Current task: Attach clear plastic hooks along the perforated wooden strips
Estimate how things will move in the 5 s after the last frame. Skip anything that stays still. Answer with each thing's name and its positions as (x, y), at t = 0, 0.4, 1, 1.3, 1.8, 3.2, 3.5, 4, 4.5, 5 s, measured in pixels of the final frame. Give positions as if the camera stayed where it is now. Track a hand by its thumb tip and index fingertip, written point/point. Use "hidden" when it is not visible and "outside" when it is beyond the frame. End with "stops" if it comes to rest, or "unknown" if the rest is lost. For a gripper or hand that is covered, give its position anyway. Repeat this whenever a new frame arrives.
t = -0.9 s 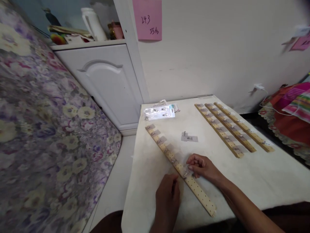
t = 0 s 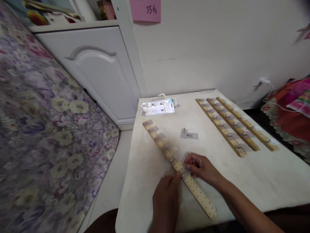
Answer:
clear plastic hook: (192, 136) (192, 136) (192, 136) (192, 136) (192, 136) (192, 136) (192, 136) (192, 136) (198, 138) (200, 182)
left hand: (176, 186)/(179, 175) (174, 186)/(179, 176) (177, 182)/(179, 177) (178, 176)/(180, 182) (177, 178)/(180, 182) (176, 180)/(179, 180) (174, 186)/(178, 176) (172, 186)/(177, 174) (173, 185)/(178, 175) (175, 195)/(180, 186)
right hand: (187, 166)/(187, 166) (187, 167)/(187, 167) (187, 166)/(187, 166) (187, 166)/(187, 167) (187, 167)/(187, 168) (187, 164)/(186, 165) (197, 150)/(196, 152) (195, 139)/(195, 134) (204, 137)/(202, 136) (203, 172)/(199, 168)

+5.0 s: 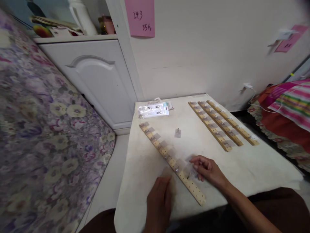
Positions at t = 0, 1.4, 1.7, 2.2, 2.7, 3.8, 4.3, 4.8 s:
clear plastic hook: (189, 171) (189, 181) stops
left hand: (169, 186)/(173, 179) (177, 194)/(185, 181) (177, 193)/(185, 182) (176, 195)/(184, 182) (178, 194)/(184, 182) (174, 197)/(183, 182) (174, 192)/(179, 180) unknown
right hand: (194, 165)/(191, 162) (192, 174)/(189, 173) (191, 174)/(189, 173) (191, 173)/(190, 174) (190, 174)/(190, 175) (194, 168)/(192, 167) (181, 134)/(182, 130) (177, 134)/(177, 129)

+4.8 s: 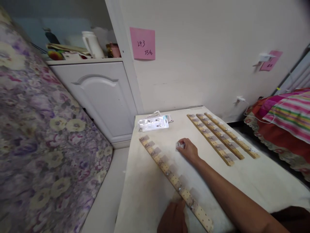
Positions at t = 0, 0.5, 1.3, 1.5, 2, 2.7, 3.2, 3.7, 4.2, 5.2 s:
clear plastic hook: (180, 146) (182, 143) (211, 167) (228, 180) (241, 214) outside outside (227, 227) (224, 226) (223, 229)
right hand: (179, 148)/(179, 143) (182, 141)/(183, 141) (208, 161)/(207, 158) (218, 168)/(214, 163) outside outside (225, 225)/(219, 218) (215, 213)/(210, 210) (215, 212)/(209, 208) (212, 216)/(209, 206)

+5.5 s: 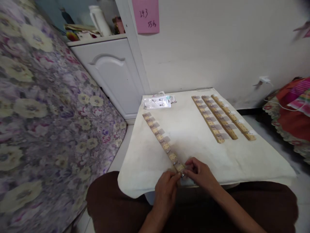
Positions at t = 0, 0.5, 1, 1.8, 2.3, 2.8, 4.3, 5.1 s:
perforated wooden strip: (164, 144) (164, 144) (164, 144) (166, 143) (165, 143) (164, 144) (188, 132) (194, 121)
left hand: (175, 183)/(182, 175) (174, 182)/(180, 175) (178, 187)/(179, 180) (181, 185)/(180, 176) (182, 187)/(183, 183) (174, 184)/(174, 178) (195, 144)/(196, 139) (198, 130)/(201, 127)
right hand: (185, 171)/(186, 167) (197, 170)/(196, 168) (188, 184)/(190, 177) (191, 178)/(192, 174) (189, 179)/(192, 173) (189, 177)/(188, 173) (210, 169)/(208, 169) (208, 146)/(207, 149)

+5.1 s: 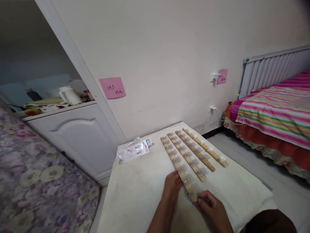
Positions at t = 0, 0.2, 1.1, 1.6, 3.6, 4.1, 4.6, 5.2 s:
left hand: (183, 177)/(184, 171) (183, 177)/(185, 171) (187, 188)/(188, 183) (186, 190)/(188, 182) unknown
right hand: (196, 198)/(197, 202) (196, 198)/(197, 200) (204, 197)/(204, 201) (205, 197)/(205, 200) unknown

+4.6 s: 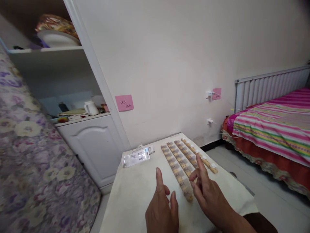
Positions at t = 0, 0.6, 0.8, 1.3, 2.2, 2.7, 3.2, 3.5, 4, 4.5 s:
left hand: (170, 194)/(156, 173) (166, 196)/(155, 176) (164, 197)/(152, 177) (166, 200)/(153, 178) (179, 215)/(182, 208) (180, 216)/(183, 210) (179, 217)/(184, 211) stops
right hand: (196, 183)/(198, 157) (194, 184)/(197, 161) (194, 186)/(196, 162) (196, 189)/(194, 167) (191, 201)/(196, 199) (191, 198)/(195, 198) (190, 196)/(194, 196) (189, 197)/(193, 193) (189, 193)/(192, 192) (189, 194)/(190, 193)

